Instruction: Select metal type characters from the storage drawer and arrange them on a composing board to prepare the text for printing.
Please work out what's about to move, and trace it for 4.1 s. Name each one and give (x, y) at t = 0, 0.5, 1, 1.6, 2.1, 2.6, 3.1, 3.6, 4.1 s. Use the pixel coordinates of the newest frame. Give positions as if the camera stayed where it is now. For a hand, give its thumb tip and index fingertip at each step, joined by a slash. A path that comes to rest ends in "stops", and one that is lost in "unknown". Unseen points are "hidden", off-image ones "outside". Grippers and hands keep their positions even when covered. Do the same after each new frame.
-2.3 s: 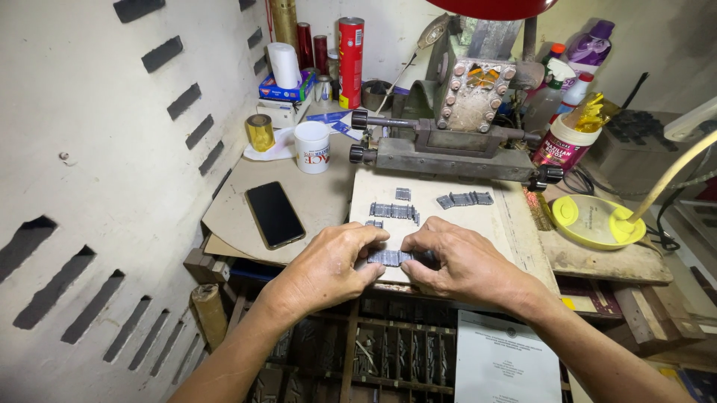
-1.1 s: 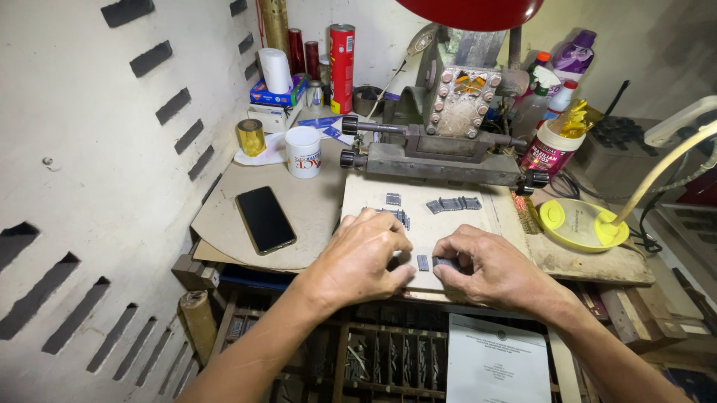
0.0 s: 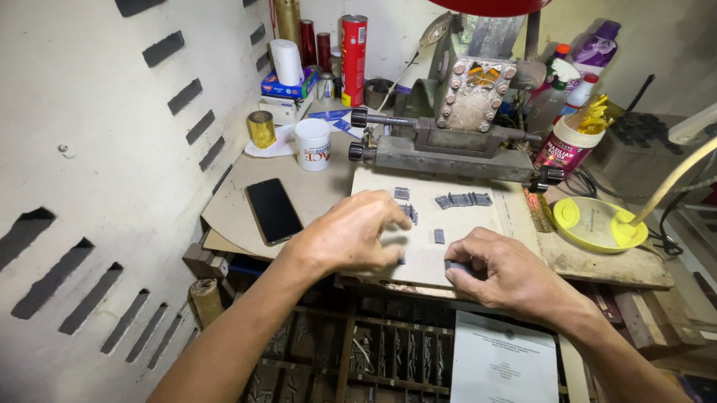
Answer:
long row of metal type: (398, 259) (399, 259) (388, 256) (375, 254) (381, 255) (387, 256) (393, 257) (394, 258) (406, 255)
thin dark metal type piece: hidden hidden hidden (335, 298) (347, 310) (343, 309) (338, 311) (335, 312) hidden
left hand: (401, 246)/(409, 233) (399, 263)/(396, 258) (400, 273)/(401, 267) (336, 311)/(356, 269) (347, 322)/(370, 258) (344, 321)/(363, 259) (337, 323)/(358, 260) (332, 326)/(350, 258) outside/(429, 386)
right hand: (451, 275)/(450, 267) (446, 274)/(439, 262) (433, 269)/(423, 250) (399, 263)/(390, 241) (394, 264)/(391, 251) (395, 270)/(398, 258) (410, 265)/(396, 257) (412, 265)/(394, 243) (464, 288)/(456, 260)

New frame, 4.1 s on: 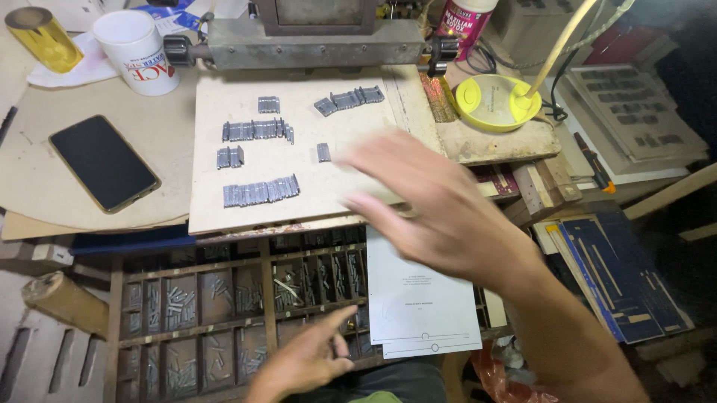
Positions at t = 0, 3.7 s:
left hand: (349, 368)/(355, 304) (259, 269)/(265, 292)
right hand: (353, 213)/(339, 179) (409, 162)/(400, 156)

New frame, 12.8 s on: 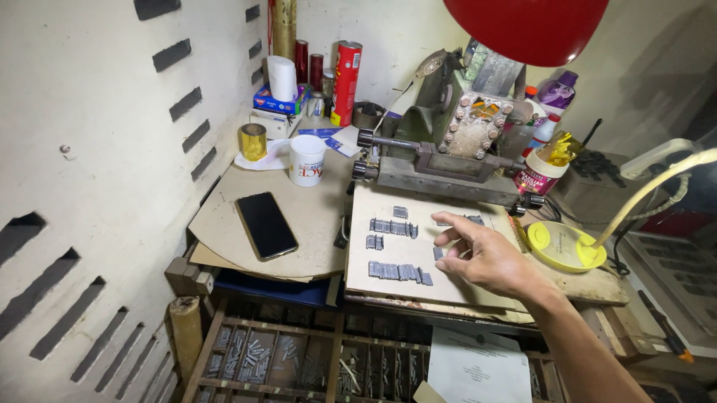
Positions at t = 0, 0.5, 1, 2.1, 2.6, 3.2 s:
small block of metal type: (438, 253) (423, 232) stops
right hand: (442, 267)/(433, 216) (426, 240)/(418, 198) (439, 261)/(425, 220) (436, 282)/(427, 233) (451, 282)/(440, 243) (409, 289)/(405, 260)

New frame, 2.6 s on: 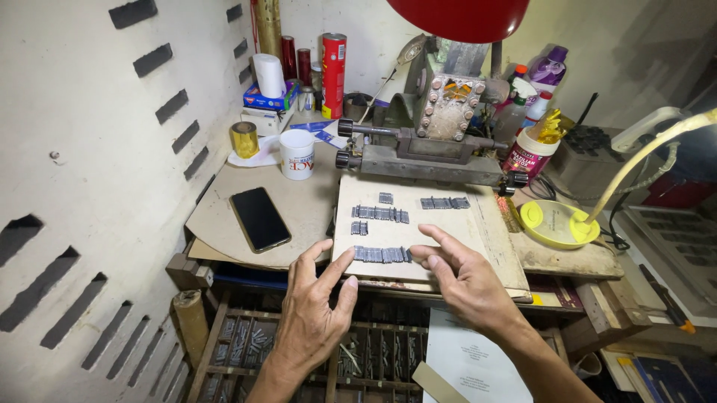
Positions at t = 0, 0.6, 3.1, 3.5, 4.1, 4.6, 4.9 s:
black smartphone: (260, 219) (260, 219) (221, 199) (217, 198) (209, 199) stops
long row of metal type: (382, 255) (379, 256) (401, 253) stops
left hand: (353, 281)/(351, 248) (350, 282)/(351, 249) (252, 207)/(238, 197) (247, 211)/(245, 179) (219, 399)/(202, 371) (221, 392)/(194, 371) (226, 379)/outside
right hand: (429, 261)/(420, 225) (390, 270)/(388, 243) outside outside outside outside outside

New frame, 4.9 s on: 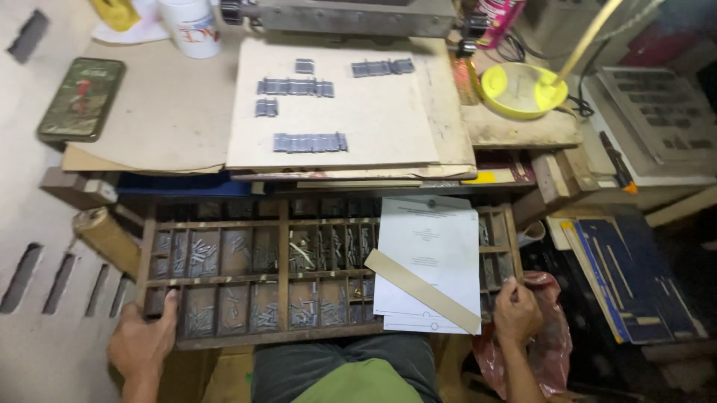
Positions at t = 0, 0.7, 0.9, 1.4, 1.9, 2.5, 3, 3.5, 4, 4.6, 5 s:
left hand: (171, 294)/(148, 323) (173, 290)/(136, 311) (172, 290)/(141, 312) (172, 291)/(142, 311) (172, 290)/(137, 311) (174, 286)/(148, 313) (173, 287)/(145, 312) (158, 292)/(143, 302) (129, 314)/(134, 304) (175, 367)/(150, 350) (185, 338)/(180, 321)
right hand: (513, 281)/(511, 290) (513, 281)/(507, 295) (513, 280)/(506, 293) (514, 280)/(507, 299) (512, 280)/(506, 290) (510, 282)/(505, 297) (510, 281)/(504, 299) (518, 280)/(514, 294) (319, 282)/(322, 271) (197, 256)/(204, 257) (208, 256)/(204, 257)

